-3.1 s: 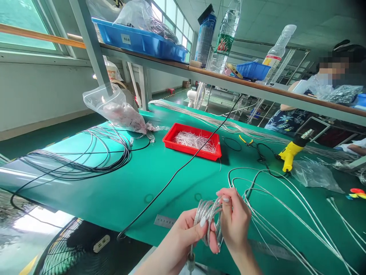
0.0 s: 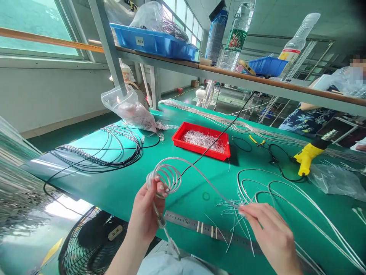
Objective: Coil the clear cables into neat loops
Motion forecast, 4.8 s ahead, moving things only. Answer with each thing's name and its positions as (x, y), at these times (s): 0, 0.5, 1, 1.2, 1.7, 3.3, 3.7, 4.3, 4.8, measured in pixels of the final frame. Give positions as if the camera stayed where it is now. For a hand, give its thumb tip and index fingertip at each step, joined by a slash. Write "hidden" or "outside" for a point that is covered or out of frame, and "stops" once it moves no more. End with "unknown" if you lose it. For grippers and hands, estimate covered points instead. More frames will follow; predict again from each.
clear silvery cable: (166, 178) (199, 202) (216, 204) (217, 205) (211, 204) (221, 225) (230, 242) (238, 245) (232, 244)
left hand: (157, 180)/(159, 181) (206, 206)/(211, 216) (220, 203)/(227, 216) (220, 203)/(228, 219) (212, 195)/(214, 211) (241, 231)/(233, 244) (236, 242)/(256, 267) (236, 244)/(247, 274) (245, 265)/outside
right hand: (244, 213)/(241, 212) (227, 227)/(226, 236) (237, 186)/(229, 190) (239, 188)/(231, 189) (236, 207)/(236, 201) unknown

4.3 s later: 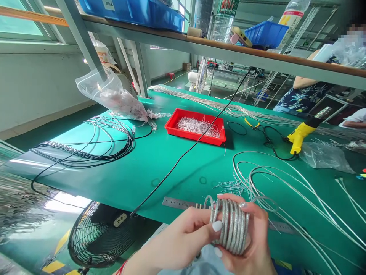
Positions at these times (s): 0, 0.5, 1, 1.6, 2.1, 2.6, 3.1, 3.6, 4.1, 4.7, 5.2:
clear silvery cable: (232, 225) (227, 225) (225, 219) (214, 212) (217, 213) (220, 218) (216, 216) (188, 202) (156, 175) (203, 194) (204, 193)
left hand: (230, 226)/(241, 250) (239, 246)/(257, 251) (246, 254)/(246, 250) (235, 223)/(234, 225) (238, 249)/(240, 227) (238, 248)/(248, 238) (233, 238)/(235, 243) (169, 208)/(172, 217) (154, 172)/(156, 173) (216, 198)/(220, 206) (220, 197)/(220, 202)
right hand: (219, 242)/(242, 208) (215, 245)/(237, 207) (212, 247)/(229, 199) (215, 246)/(221, 195) (223, 236)/(220, 196) (223, 242)/(221, 199) (216, 245)/(220, 195) (237, 180)/(243, 170) (236, 192)/(233, 191) (231, 182)/(223, 184) (231, 193)/(236, 188)

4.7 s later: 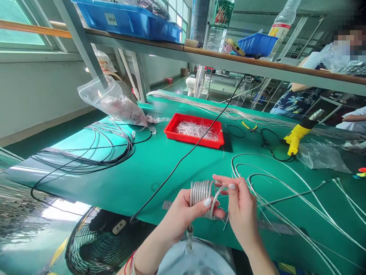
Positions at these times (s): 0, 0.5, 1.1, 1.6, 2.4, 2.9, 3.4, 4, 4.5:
clear silvery cable: (202, 196) (204, 195) (207, 207) (209, 208) (171, 180) (201, 198) (197, 198) (201, 212) (200, 211)
left hand: (215, 199)/(219, 208) (218, 198)/(218, 203) (225, 217)/(223, 222) (229, 232)/(225, 225) (182, 181)/(181, 180) (216, 208)/(214, 210) (200, 196)/(202, 198) (215, 206)/(214, 213) (207, 198)/(213, 217)
right hand: (229, 184)/(221, 186) (229, 194)/(233, 189) (220, 220)/(212, 201) (217, 223)/(213, 203) (233, 198)/(230, 198) (225, 193)/(225, 198) (222, 211)/(222, 201) (219, 230)/(198, 206) (213, 228)/(200, 196)

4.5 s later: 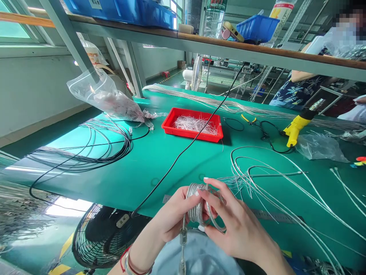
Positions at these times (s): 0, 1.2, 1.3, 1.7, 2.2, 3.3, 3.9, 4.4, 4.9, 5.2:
clear silvery cable: (198, 205) (189, 188) (190, 189) (194, 203) (158, 179) (189, 188) (177, 178) (194, 184) (186, 179) (169, 170)
left hand: (205, 192)/(212, 211) (188, 192)/(193, 185) (187, 192)/(191, 186) (182, 209)/(192, 205) (166, 176)/(165, 173) (188, 192)/(188, 189) (195, 183)/(189, 181) (207, 193)/(206, 188) (181, 177)/(180, 179) (180, 171)/(176, 173)
right hand: (212, 221)/(198, 191) (204, 217)/(222, 171) (208, 215)/(217, 176) (214, 202)/(217, 174) (226, 183)/(225, 182) (211, 175)/(211, 172) (214, 187)/(215, 190) (213, 168)/(210, 174) (218, 167)/(220, 162) (226, 177)/(222, 178)

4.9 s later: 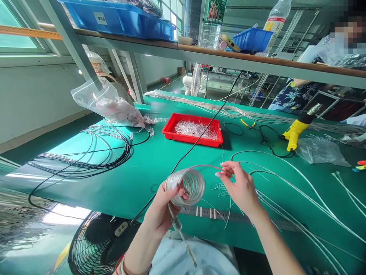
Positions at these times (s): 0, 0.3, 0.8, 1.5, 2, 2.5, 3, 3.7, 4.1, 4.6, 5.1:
clear silvery cable: (186, 186) (170, 177) (195, 192) (197, 194) (210, 216) (209, 219) (207, 219) (214, 218) (215, 221) (202, 214) (196, 213)
left hand: (181, 185)/(181, 186) (181, 178)/(177, 180) (212, 203)/(206, 199) (209, 201)/(209, 195) (215, 224)/(215, 220) (215, 226)/(217, 220) (218, 227)/(205, 210) (214, 223)/(211, 201) (208, 212)/(207, 208) (198, 192)/(197, 204) (194, 192)/(192, 204)
right hand: (218, 173)/(221, 168) (227, 183)/(222, 184) (210, 199)/(214, 201) (207, 189)/(208, 186) (216, 192)/(205, 183) (208, 194)/(205, 195) (210, 196)/(209, 197) (223, 207)/(222, 206) (230, 212)/(220, 201) (232, 208)/(231, 216) (235, 209)/(236, 209)

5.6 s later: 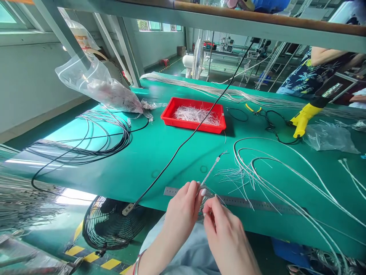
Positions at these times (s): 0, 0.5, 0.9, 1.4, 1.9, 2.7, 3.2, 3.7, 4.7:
clear silvery cable: (203, 202) (204, 203) (206, 216) (210, 227) (206, 222) (205, 225) (208, 233) (207, 246) (207, 244)
white twist tie: (204, 208) (202, 205) (205, 208) (213, 198) (212, 196) (212, 202) (214, 206) (215, 219) (214, 220)
left hand: (200, 190)/(196, 201) (200, 189)/(197, 200) (205, 199)/(200, 210) (212, 210)/(210, 213) (209, 201)/(209, 197) (211, 217)/(209, 212) (210, 222)/(208, 222) (216, 226)/(215, 220) (216, 241)/(209, 234)
right hand: (212, 213)/(206, 218) (207, 212)/(201, 214) (213, 216)/(204, 218) (220, 210)/(216, 212) (214, 198)/(213, 205) (215, 200)/(214, 205) (218, 206)/(216, 200) (221, 223)/(225, 228) (222, 224)/(216, 225)

